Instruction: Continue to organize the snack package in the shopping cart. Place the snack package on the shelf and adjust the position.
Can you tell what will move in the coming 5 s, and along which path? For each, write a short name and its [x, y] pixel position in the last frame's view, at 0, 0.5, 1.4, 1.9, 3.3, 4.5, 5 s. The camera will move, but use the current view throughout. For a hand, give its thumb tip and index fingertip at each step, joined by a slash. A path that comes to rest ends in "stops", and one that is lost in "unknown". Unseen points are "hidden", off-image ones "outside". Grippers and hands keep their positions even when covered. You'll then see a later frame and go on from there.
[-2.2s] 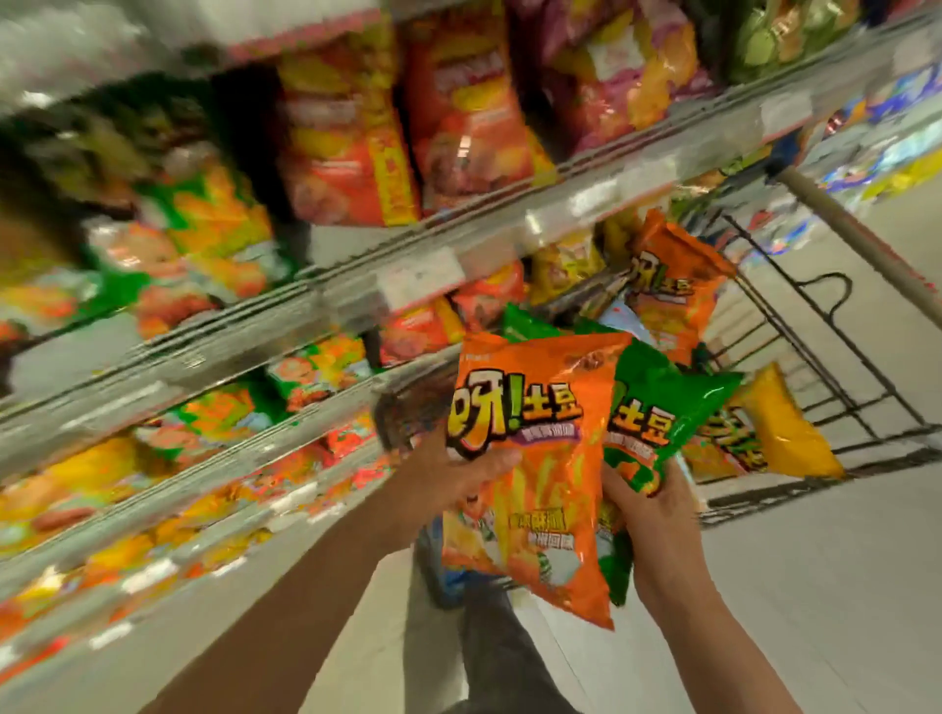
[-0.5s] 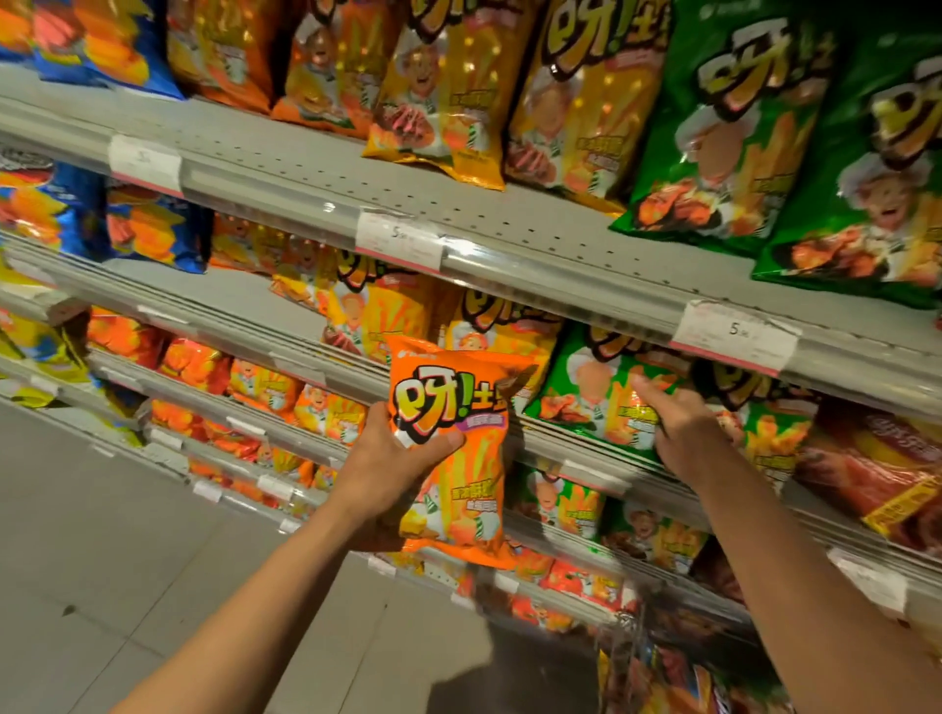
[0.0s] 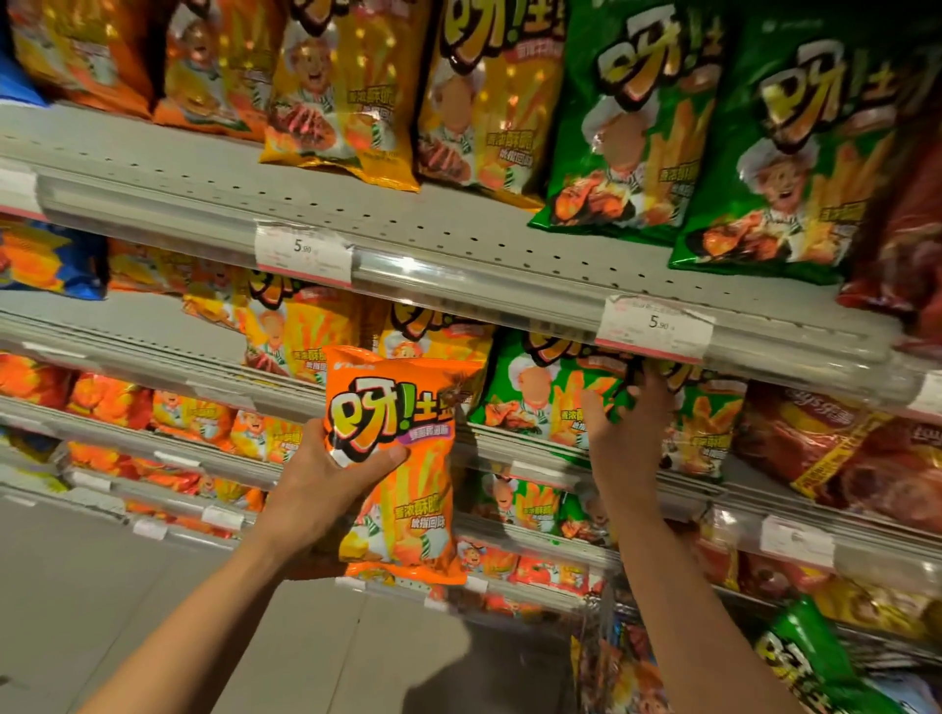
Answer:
orange potato stick bag: [400, 464] [360, 450] [50, 308] [149, 293] [136, 288] hidden hidden
green potato stick bag: [556, 390] [523, 380] [547, 385] stops
left hand: [401, 452]/[359, 418] [355, 429]/[326, 396] [59, 277]/[74, 258] [160, 261]/[162, 248] [160, 375]/[165, 316] outside/[709, 712] [716, 693]/[716, 643]
right hand: [584, 390]/[621, 377] [510, 395]/[523, 370] [176, 360]/[178, 329] [205, 336]/[209, 310] [197, 389]/[225, 344] outside outside

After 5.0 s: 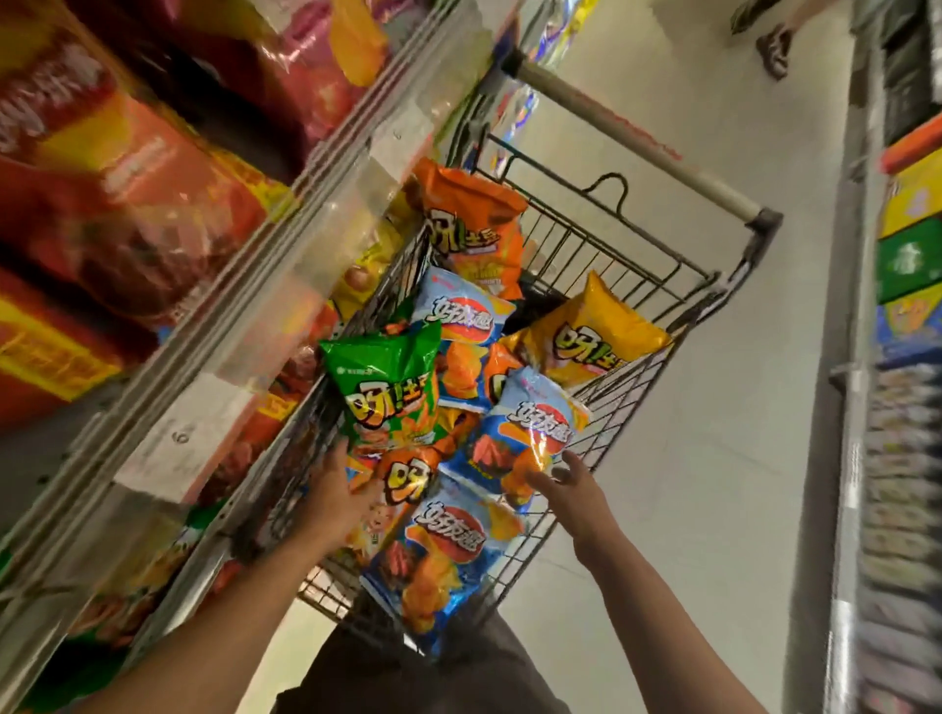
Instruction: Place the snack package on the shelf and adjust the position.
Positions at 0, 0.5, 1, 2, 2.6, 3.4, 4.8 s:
green potato stick bag: [386, 386] [396, 372] [403, 380] [421, 386] [483, 657] outside hidden
blue ridged chip bag: [521, 437] [521, 431] [515, 423] [515, 445] [650, 651] outside hidden
left hand: [380, 482]/[347, 439] [425, 391]/[408, 404] [382, 393]/[330, 358] [394, 424]/[380, 428] [440, 666]/[408, 584] outside unknown
right hand: [525, 473]/[545, 452] [504, 429]/[539, 428] [529, 412]/[540, 427] [509, 452]/[527, 419] [665, 650]/[638, 552] outside unknown

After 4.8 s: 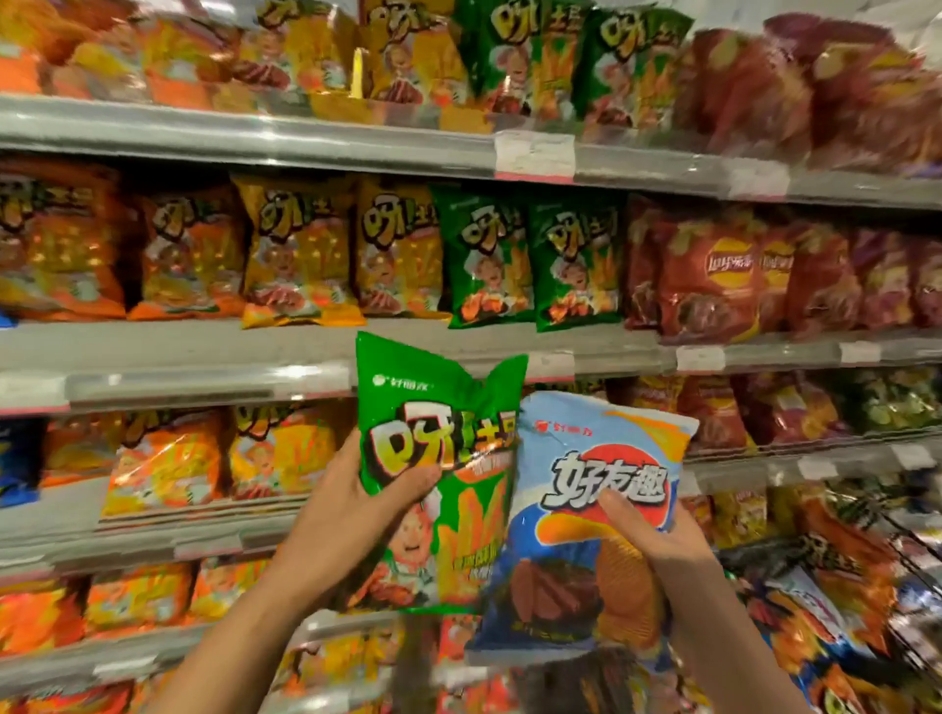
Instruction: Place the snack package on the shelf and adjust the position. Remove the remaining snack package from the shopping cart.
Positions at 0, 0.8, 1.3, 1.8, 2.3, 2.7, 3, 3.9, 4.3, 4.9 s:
green potato stick bag: [434, 478] [582, 274] [586, 284] [596, 266] [605, 284] stops
blue ridged chip bag: [586, 523] [696, 325] [697, 328] [681, 328] [566, 310] [292, 301] outside outside outside outside
left hand: [439, 474]/[420, 434] [607, 227]/[556, 239] [600, 240]/[561, 244] [608, 267]/[555, 208] [464, 309]/[457, 285] [198, 365]/[199, 332] outside outside outside outside
right hand: [593, 503]/[594, 470] [709, 312]/[699, 306] [710, 317]/[701, 310] [688, 324]/[682, 311] [570, 305]/[560, 298] [262, 291]/[302, 272] outside outside outside outside

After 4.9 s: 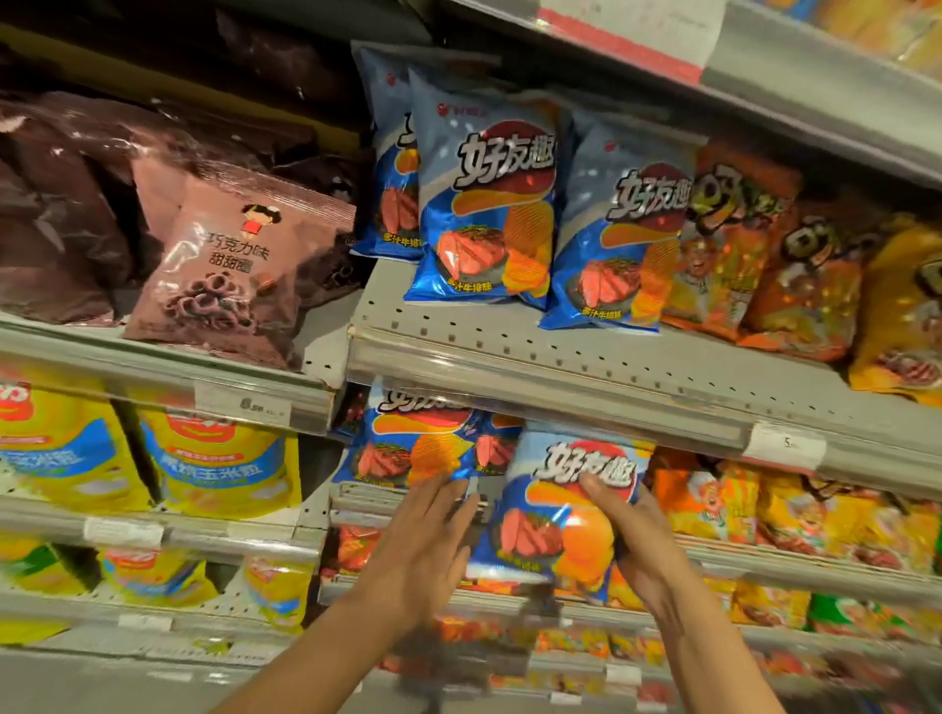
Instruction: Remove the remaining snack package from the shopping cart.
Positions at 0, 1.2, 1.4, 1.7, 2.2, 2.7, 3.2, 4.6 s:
blue ridged chip bag: [562, 508] [524, 463] stops
left hand: [460, 555]/[467, 504] [494, 466]/[429, 414] [501, 467]/[434, 405] [532, 520]/[525, 448] [816, 636]/[798, 557] outside outside outside
right hand: [580, 478]/[576, 458] [520, 471]/[525, 445] [522, 464]/[539, 435] [547, 479]/[559, 424] [866, 617]/[912, 567] outside outside outside

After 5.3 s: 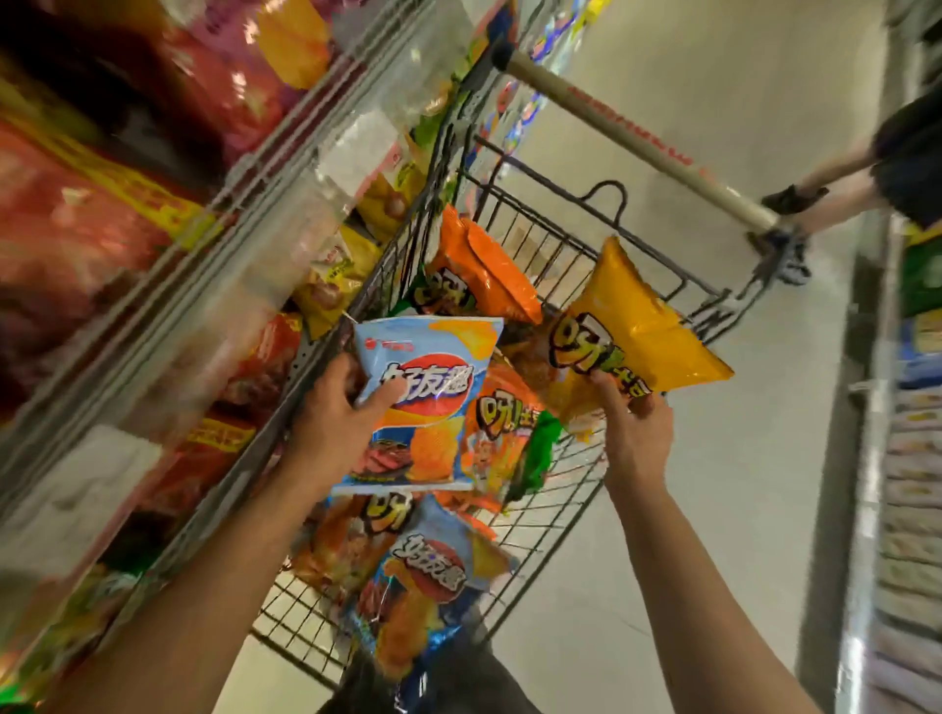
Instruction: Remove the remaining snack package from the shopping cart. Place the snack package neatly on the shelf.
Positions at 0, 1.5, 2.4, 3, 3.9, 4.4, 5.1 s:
blue ridged chip bag: [418, 403] outside hidden hidden hidden hidden hidden
yellow potato stick bag: [618, 342] [616, 687] hidden hidden hidden hidden hidden
left hand: [398, 383]/[388, 359] outside unknown
right hand: [598, 370]/[608, 384] outside/[646, 661] unknown

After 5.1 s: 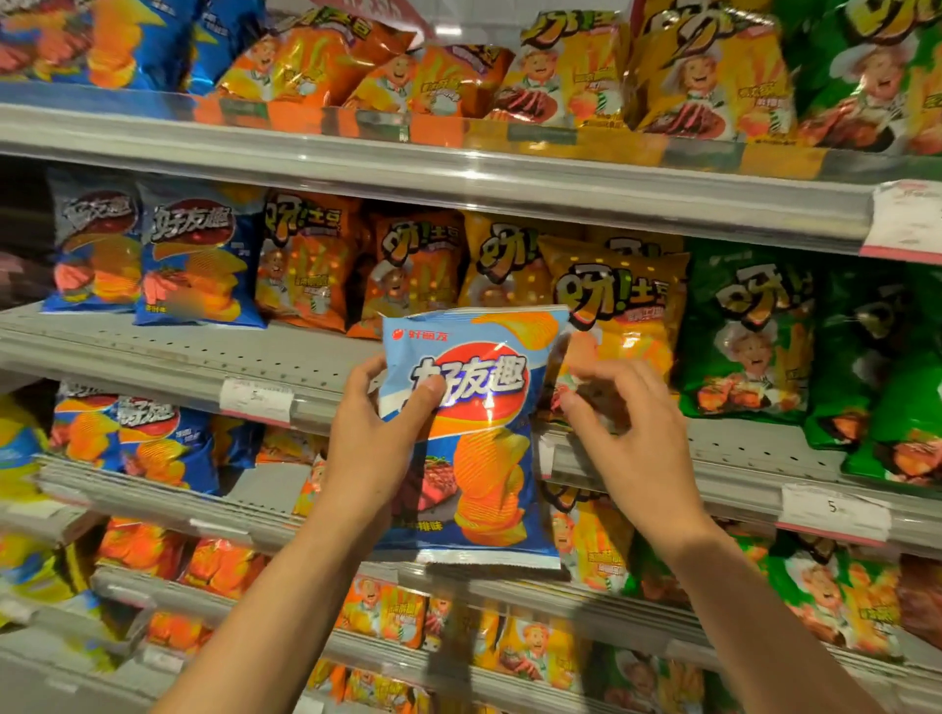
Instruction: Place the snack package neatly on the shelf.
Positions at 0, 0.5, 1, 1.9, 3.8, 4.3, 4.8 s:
blue ridged chip bag: [471, 437] [181, 420] [13, 266] [39, 244] hidden hidden hidden
left hand: [429, 380]/[401, 360] [138, 372]/[132, 357] outside [84, 307]/[80, 269] outside outside outside
right hand: [554, 400]/[558, 380] [234, 388]/[241, 367] [95, 365]/[150, 332] [94, 365]/[153, 343] outside unknown

